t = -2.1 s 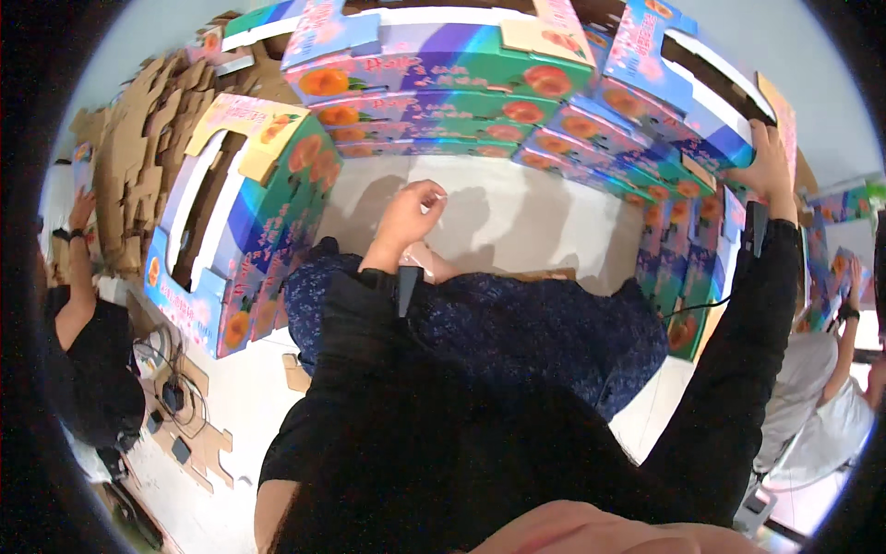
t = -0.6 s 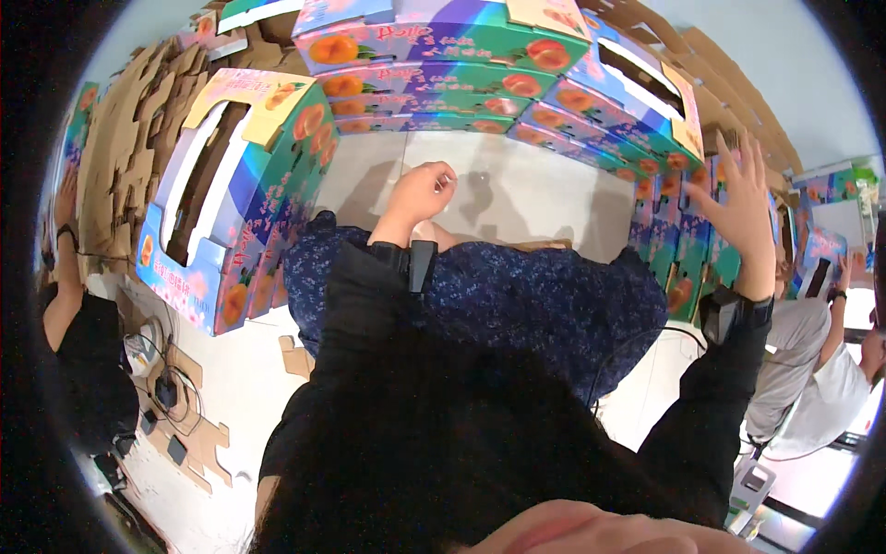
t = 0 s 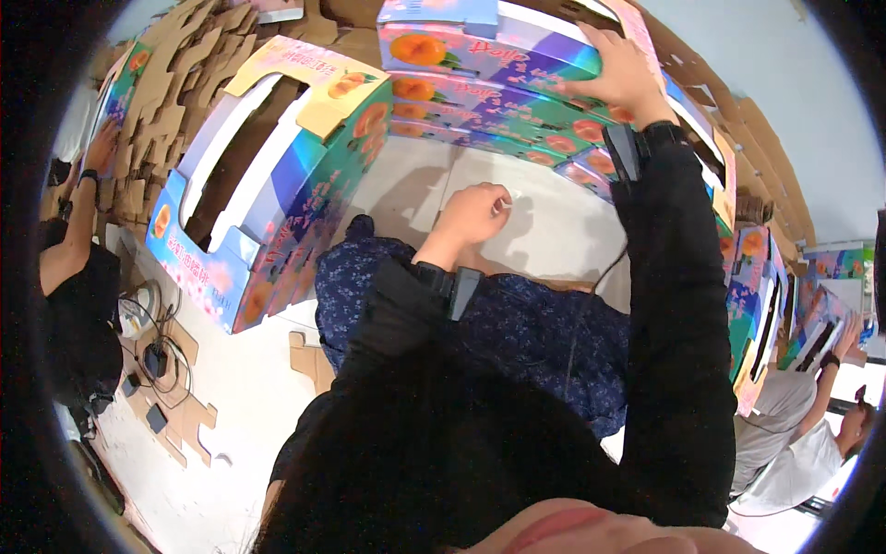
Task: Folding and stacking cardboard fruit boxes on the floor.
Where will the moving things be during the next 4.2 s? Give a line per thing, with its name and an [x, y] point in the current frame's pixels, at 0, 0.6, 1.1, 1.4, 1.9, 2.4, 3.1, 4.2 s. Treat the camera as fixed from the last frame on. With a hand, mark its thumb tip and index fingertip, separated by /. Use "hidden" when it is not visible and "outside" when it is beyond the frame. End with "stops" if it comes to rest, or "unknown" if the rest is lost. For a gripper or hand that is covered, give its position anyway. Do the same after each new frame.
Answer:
colorful peach-print cardboard box: [519, 42] [687, 88] [710, 143] [706, 139] [704, 139] [698, 131] [704, 145] [709, 171]
left hand: [506, 212]/[505, 203] [505, 212]/[504, 202] [495, 215]/[496, 207] [497, 215]/[494, 207] [501, 216]/[496, 209] [500, 219]/[495, 213] [490, 222]/[487, 212] [487, 220]/[482, 212]
right hand: [567, 82]/[583, 24] [723, 159]/[756, 106] [721, 223]/[746, 180] [716, 219]/[744, 179] [693, 180]/[723, 142] [694, 177]/[718, 137] [689, 172]/[715, 136] [649, 180]/[645, 171]

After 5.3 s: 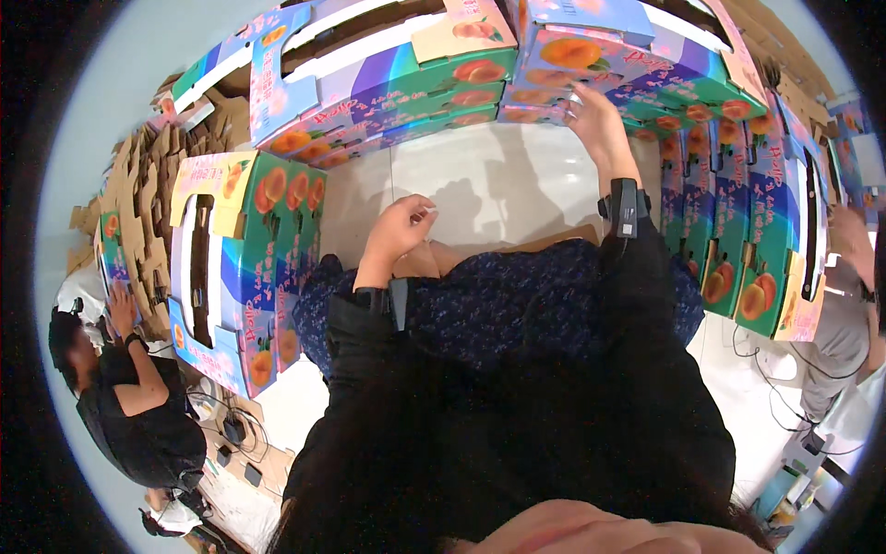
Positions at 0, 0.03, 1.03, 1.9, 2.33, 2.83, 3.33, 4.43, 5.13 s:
colorful peach-print cardboard box: [642, 53] [642, 53] [642, 53] [642, 53] [642, 53] [611, 2] [734, 49] [789, 216] [798, 219]
right hand: [581, 86]/[571, 83] [581, 84]/[571, 81] [592, 83]/[580, 82] [559, 107]/[545, 110] [732, 77]/[751, 44] [721, 95]/[720, 32] [808, 160]/[828, 106] [783, 246]/[807, 241] [726, 211]/[754, 162]

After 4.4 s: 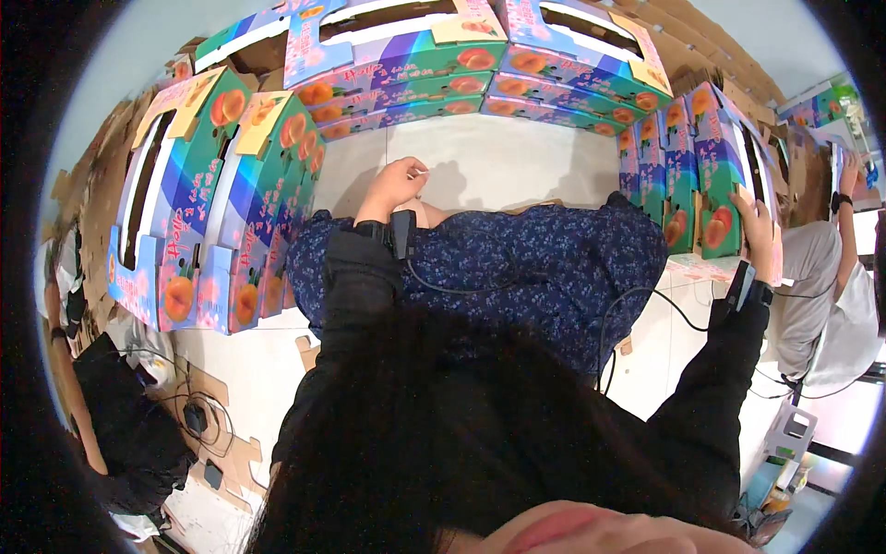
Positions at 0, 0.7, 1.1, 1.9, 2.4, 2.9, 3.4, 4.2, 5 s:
colorful peach-print cardboard box: [172, 194] [172, 194] [172, 194] [176, 221] [242, 161] [490, 48] [582, 39] [595, 29] [591, 24]
left hand: [426, 176]/[424, 171] [444, 178]/[440, 170] [441, 162]/[438, 157] [433, 164]/[430, 156] [425, 135]/[423, 122] [422, 160]/[419, 156] [420, 168]/[416, 163] stops
right hand: [732, 200]/[756, 202] [673, 150]/[692, 119] [451, 56]/[424, 13] [218, 156]/[172, 126] [273, 156]/[262, 96] [595, 77]/[578, 2] [637, 94]/[629, 27] [630, 75]/[616, 14] [614, 64]/[611, 14]

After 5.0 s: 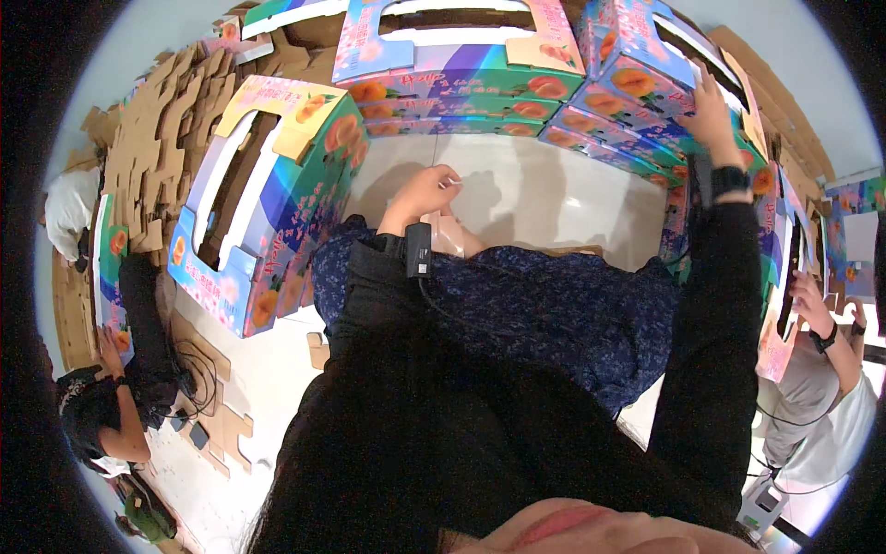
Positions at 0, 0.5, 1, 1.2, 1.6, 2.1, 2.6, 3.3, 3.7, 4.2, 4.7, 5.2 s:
colorful peach-print cardboard box: [664, 66] [672, 89] [672, 89] [672, 89] [672, 89] [665, 80] [654, 84] [736, 129] [789, 262] [761, 285] [782, 265] [774, 256]
left hand: [459, 187]/[455, 183] [457, 190]/[454, 183] [455, 203]/[454, 198] [481, 220]/[479, 208] [541, 264]/[529, 257] [531, 256]/[521, 255] [530, 259]/[521, 256] [530, 257]/[520, 254] [533, 253]/[522, 252] stops
right hand: [681, 115]/[689, 62] [583, 274]/[592, 242] [569, 263]/[574, 231] [568, 263]/[574, 230] [584, 243]/[590, 215] [733, 87]/[747, 83] [728, 109]/[724, 90] [797, 150]/[804, 165] [830, 303]/[838, 294] [753, 316]/[774, 305] [790, 272]/[797, 265] [774, 259]/[791, 255]

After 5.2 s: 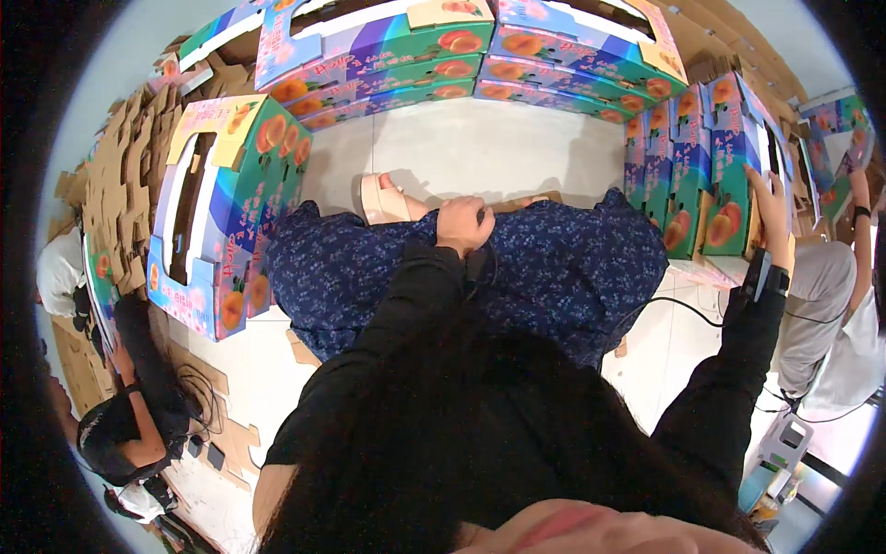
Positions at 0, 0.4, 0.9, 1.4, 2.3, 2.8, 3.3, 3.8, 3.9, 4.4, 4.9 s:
right hand: [747, 175]/[767, 170] [742, 171]/[764, 174] [741, 187]/[769, 178] [624, 192]/[648, 188] [636, 204]/[646, 206] [637, 201]/[645, 205] [633, 200]/[643, 204] [689, 129]/[720, 122] [727, 147]/[762, 142] [730, 181]/[752, 171] [731, 183]/[761, 171]

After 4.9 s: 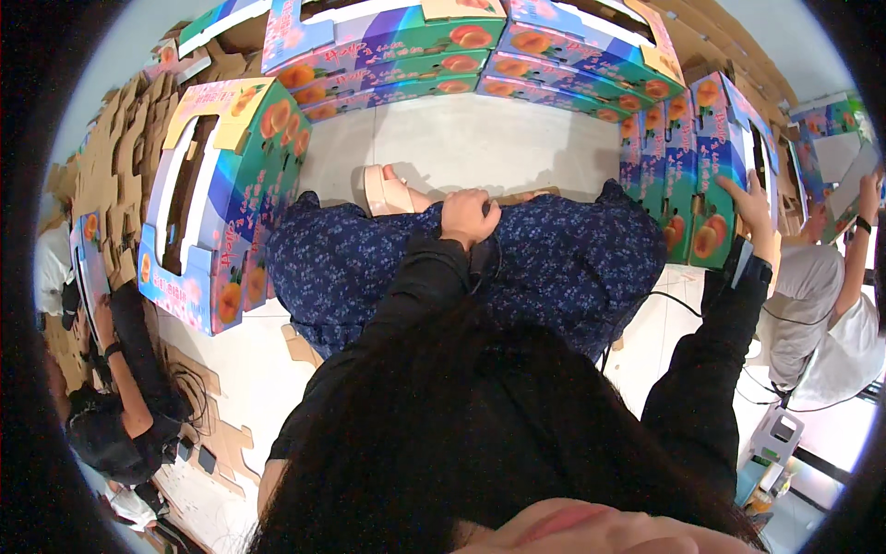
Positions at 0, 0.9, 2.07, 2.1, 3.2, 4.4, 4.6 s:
right hand: [724, 182]/[752, 171] [495, 216]/[499, 206] stops

